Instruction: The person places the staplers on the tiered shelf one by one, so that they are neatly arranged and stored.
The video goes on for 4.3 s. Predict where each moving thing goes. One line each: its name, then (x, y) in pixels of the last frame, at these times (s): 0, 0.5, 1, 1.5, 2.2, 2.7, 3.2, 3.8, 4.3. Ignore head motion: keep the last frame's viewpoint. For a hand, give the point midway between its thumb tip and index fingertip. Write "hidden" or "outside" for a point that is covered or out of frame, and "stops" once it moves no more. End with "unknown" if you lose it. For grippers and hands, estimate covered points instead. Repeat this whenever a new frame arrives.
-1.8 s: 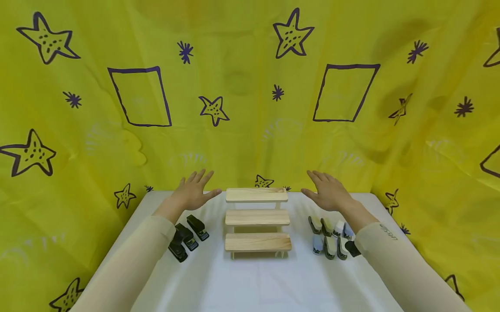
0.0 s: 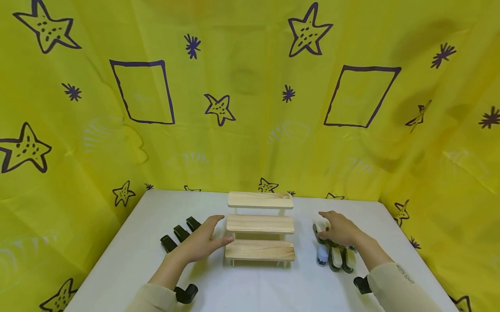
small white stapler: (320, 229) (321, 231) (320, 231) (320, 230) (320, 229) (317, 225) (314, 219) (311, 202) (299, 194)
left hand: (231, 226) (235, 241) (238, 248) stops
right hand: (322, 225) (322, 230) (322, 232) (322, 232) (321, 232) (317, 227) (313, 220) (309, 202) (300, 195)

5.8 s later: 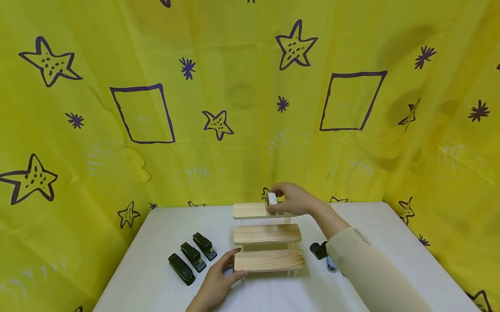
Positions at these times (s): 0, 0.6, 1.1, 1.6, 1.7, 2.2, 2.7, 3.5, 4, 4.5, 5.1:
small white stapler: (272, 200) (260, 201) (253, 202) (245, 204) stops
right hand: (272, 201) (260, 202) (252, 202) (245, 204) (244, 204) (242, 206) (241, 206) (255, 201) (270, 199) (286, 199) (303, 200)

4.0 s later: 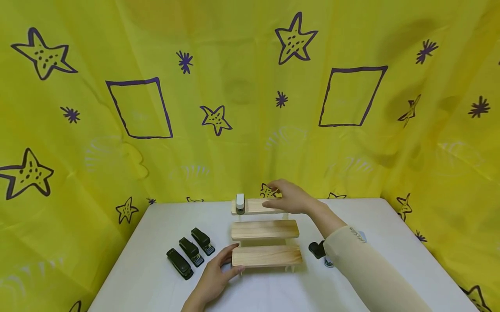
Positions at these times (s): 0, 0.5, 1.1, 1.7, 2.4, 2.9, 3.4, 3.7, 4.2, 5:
right hand: (269, 195) (284, 195) (301, 197) (316, 207) (329, 221) (334, 229) stops

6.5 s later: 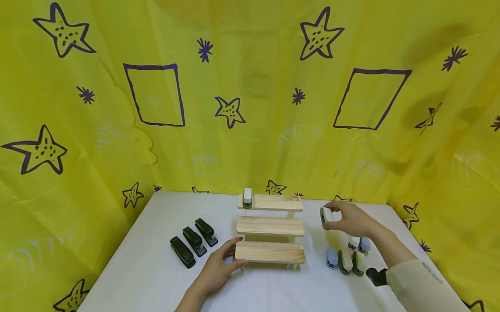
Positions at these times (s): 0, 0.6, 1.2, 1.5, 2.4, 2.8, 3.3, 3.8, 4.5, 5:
small white stapler: (327, 216) (319, 207) (311, 201) (304, 199) (290, 198) (283, 197) (276, 198) (270, 197) (265, 198) (265, 198)
right hand: (326, 217) (318, 207) (311, 202) (305, 199) (290, 197) (283, 197) (277, 197) (269, 197) (264, 198) (263, 198)

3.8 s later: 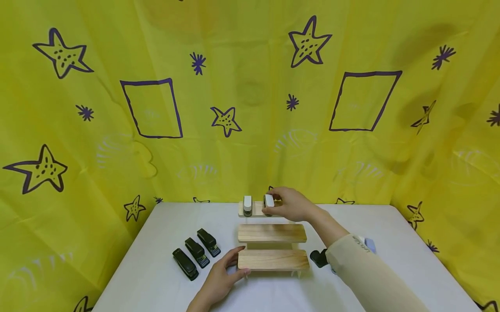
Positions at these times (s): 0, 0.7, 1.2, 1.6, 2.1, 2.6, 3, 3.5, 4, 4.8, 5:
right hand: (268, 203) (264, 204) (263, 204) (263, 204) (263, 204) (264, 203) (272, 201) (286, 201) (300, 206) (321, 230) (325, 237)

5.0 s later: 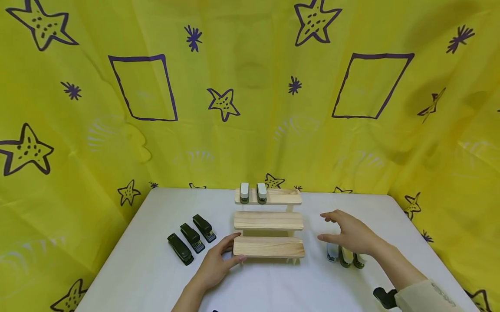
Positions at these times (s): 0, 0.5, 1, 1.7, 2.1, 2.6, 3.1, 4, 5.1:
small light blue stapler: (332, 251) (332, 251) (332, 249) (332, 249) (332, 249) (331, 250) (331, 247) (329, 240) (322, 216)
right hand: (323, 227) (329, 242) (333, 250) (333, 251) (332, 252) (331, 251) (332, 249) (329, 241) (321, 216)

